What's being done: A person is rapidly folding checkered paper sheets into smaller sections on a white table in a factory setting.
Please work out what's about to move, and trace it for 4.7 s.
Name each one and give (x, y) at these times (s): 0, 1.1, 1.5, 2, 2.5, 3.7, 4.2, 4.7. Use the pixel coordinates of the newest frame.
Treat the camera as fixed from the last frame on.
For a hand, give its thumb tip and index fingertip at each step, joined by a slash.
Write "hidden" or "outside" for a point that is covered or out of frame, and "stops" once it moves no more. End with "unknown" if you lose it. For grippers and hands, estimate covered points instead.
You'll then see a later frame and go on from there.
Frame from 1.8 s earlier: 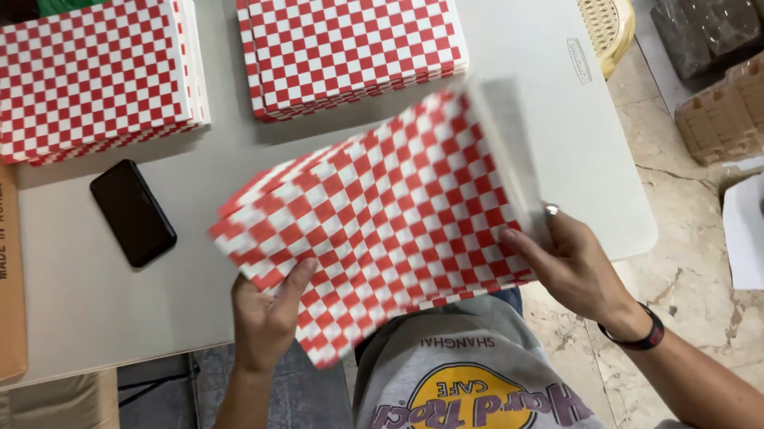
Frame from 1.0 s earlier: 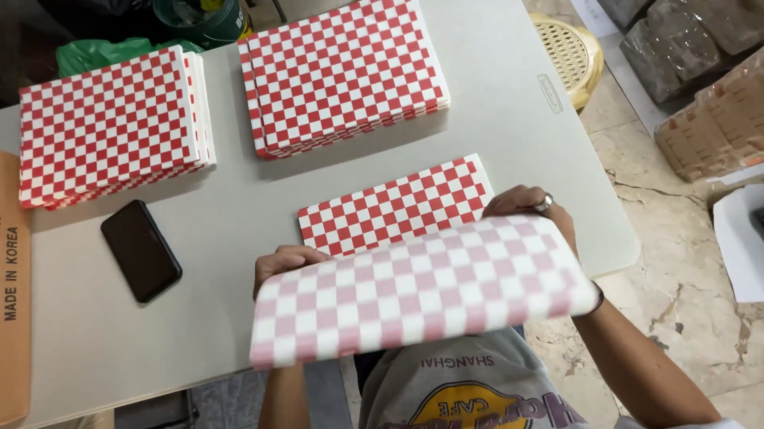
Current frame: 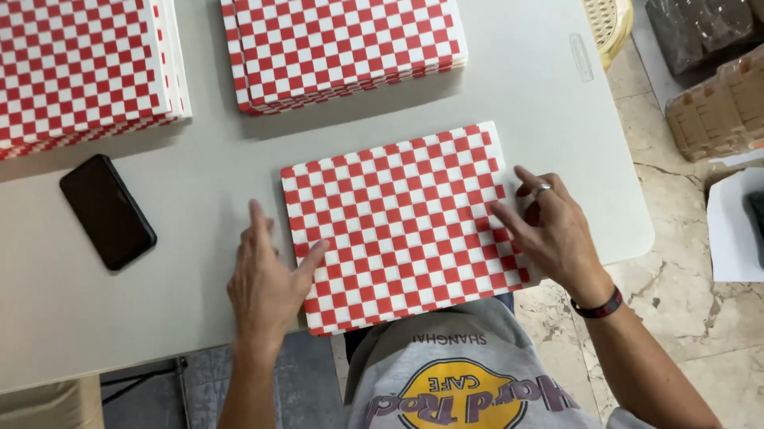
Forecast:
bunch of red-and-white checkered paper sheets: (403, 230) (401, 220) (395, 219) (395, 219) (390, 221) (394, 216) stops
left hand: (325, 243)/(257, 208) (341, 324)/(318, 275) (327, 340)/(295, 256) (442, 141)/(429, 113) (440, 143)/(432, 120) (432, 125)/(415, 157) (433, 133)/(421, 148) (438, 133)/(419, 122)
right hand: (492, 208)/(516, 177) (511, 287)/(499, 220) (513, 298)/(505, 212) (470, 149)/(467, 109) (461, 162)/(459, 133) (488, 131)/(469, 122) (494, 127)/(468, 120) (508, 116)/(479, 106)

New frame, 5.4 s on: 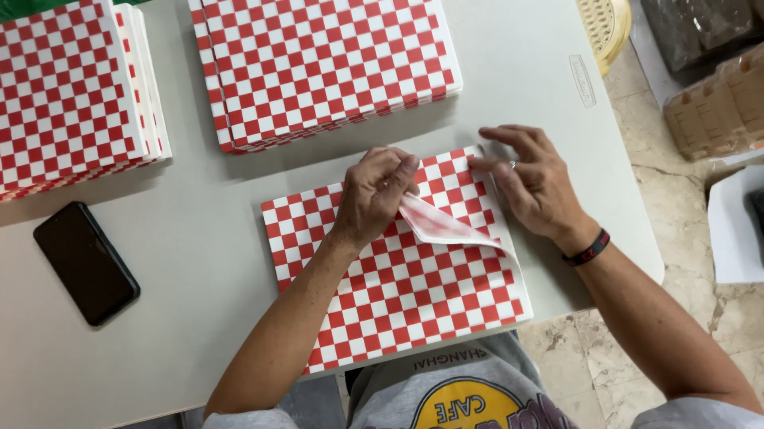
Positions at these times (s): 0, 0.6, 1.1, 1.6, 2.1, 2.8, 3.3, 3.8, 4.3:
left hand: (417, 163)/(415, 193) (419, 164)/(419, 176) (430, 174)/(416, 187) (431, 173)/(414, 196) (430, 178)/(416, 197) (421, 168)/(414, 198) (429, 179)/(408, 196) (428, 175)/(408, 198) (431, 184)/(423, 169)
right hand: (501, 166)/(471, 162) (503, 166)/(472, 166) (510, 162)/(480, 145) (483, 177)/(462, 168) (488, 168)/(473, 165) (494, 170)/(474, 164) (504, 170)/(472, 152) (482, 177)/(456, 169) (511, 158)/(482, 133)

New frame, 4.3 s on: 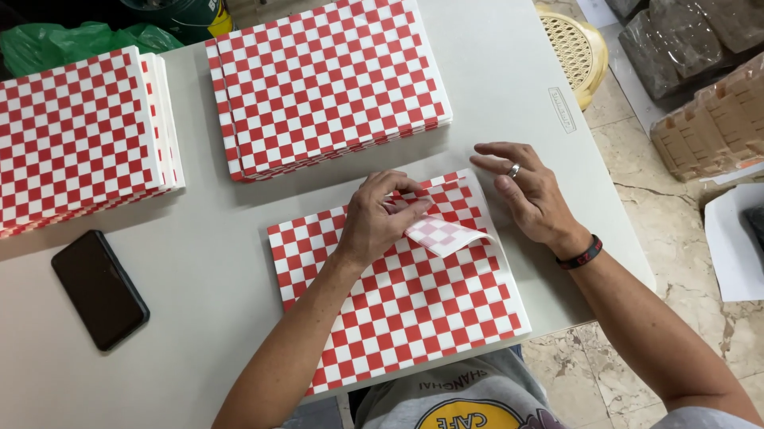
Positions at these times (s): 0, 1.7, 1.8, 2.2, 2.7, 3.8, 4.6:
left hand: (428, 205)/(420, 191) (422, 197)/(412, 188) (424, 198)/(414, 193) (423, 196)/(418, 192) (427, 195)/(421, 186) (406, 188)/(405, 205) (421, 203)/(417, 186)

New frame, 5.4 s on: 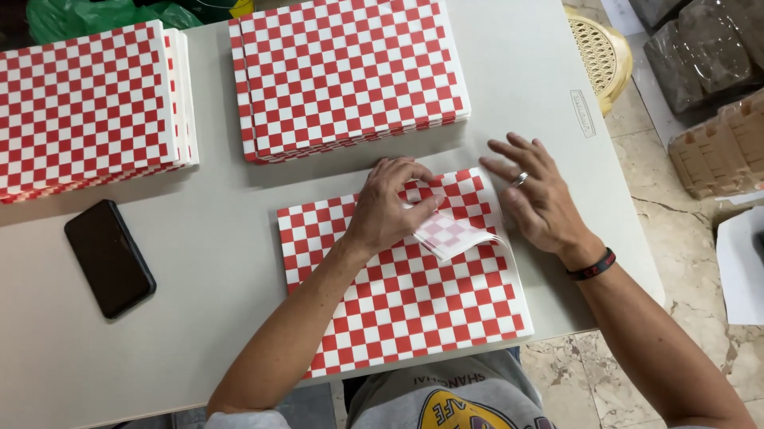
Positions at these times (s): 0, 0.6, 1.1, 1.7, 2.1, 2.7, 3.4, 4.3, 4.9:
left hand: (436, 203)/(433, 183) (437, 202)/(433, 197) (415, 197)/(417, 206) (431, 198)/(418, 213) (429, 196)/(418, 208) (435, 198)/(421, 213) (436, 190)/(418, 211) stops
right hand: (504, 191)/(479, 164) (505, 182)/(498, 165) (515, 180)/(507, 165) (492, 195)/(479, 171) (493, 198)/(468, 180) stops

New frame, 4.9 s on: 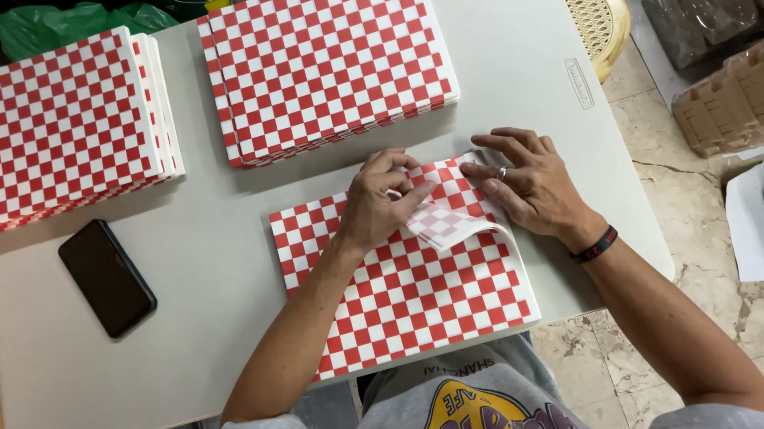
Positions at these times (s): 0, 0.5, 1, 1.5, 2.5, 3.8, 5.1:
left hand: (431, 188)/(409, 203) (429, 187)/(419, 193) (432, 190)/(420, 177) (431, 185)/(410, 204) (433, 189)/(413, 196) (429, 187)/(411, 203) (430, 179)/(412, 205)
right hand: (490, 182)/(464, 170) (504, 173)/(476, 163) (496, 180)/(469, 158) (490, 181)/(465, 169) (489, 183)/(465, 167) (490, 182)/(466, 176) (497, 176)/(473, 171)

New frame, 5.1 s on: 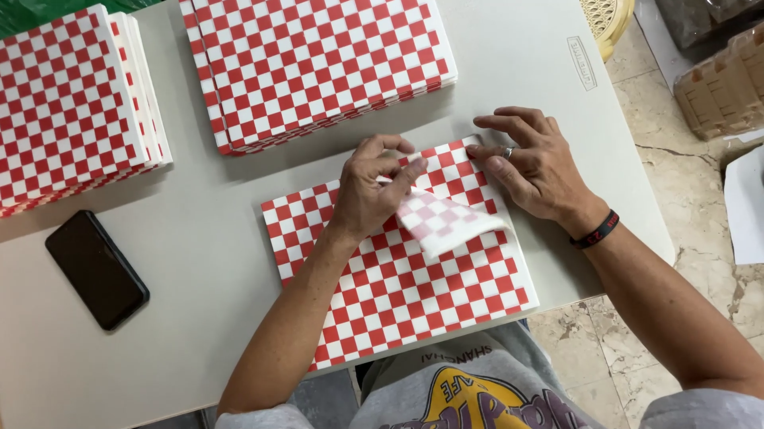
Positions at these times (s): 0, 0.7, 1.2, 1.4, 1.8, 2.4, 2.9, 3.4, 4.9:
left hand: (425, 165)/(406, 192) (428, 178)/(417, 155) (424, 180)/(418, 175) (418, 183)/(415, 183) (419, 172)/(400, 191) (420, 165)/(406, 187) (425, 178)/(412, 156) (421, 164)/(403, 193) (425, 176)/(421, 152)
right hand: (494, 161)/(469, 156) (506, 159)/(476, 137) (510, 156)/(478, 135) (510, 155)/(478, 138) (486, 164)/(468, 153) (494, 160)/(472, 149) (499, 161)/(475, 130) (487, 163)/(467, 154) (487, 167)/(469, 159)

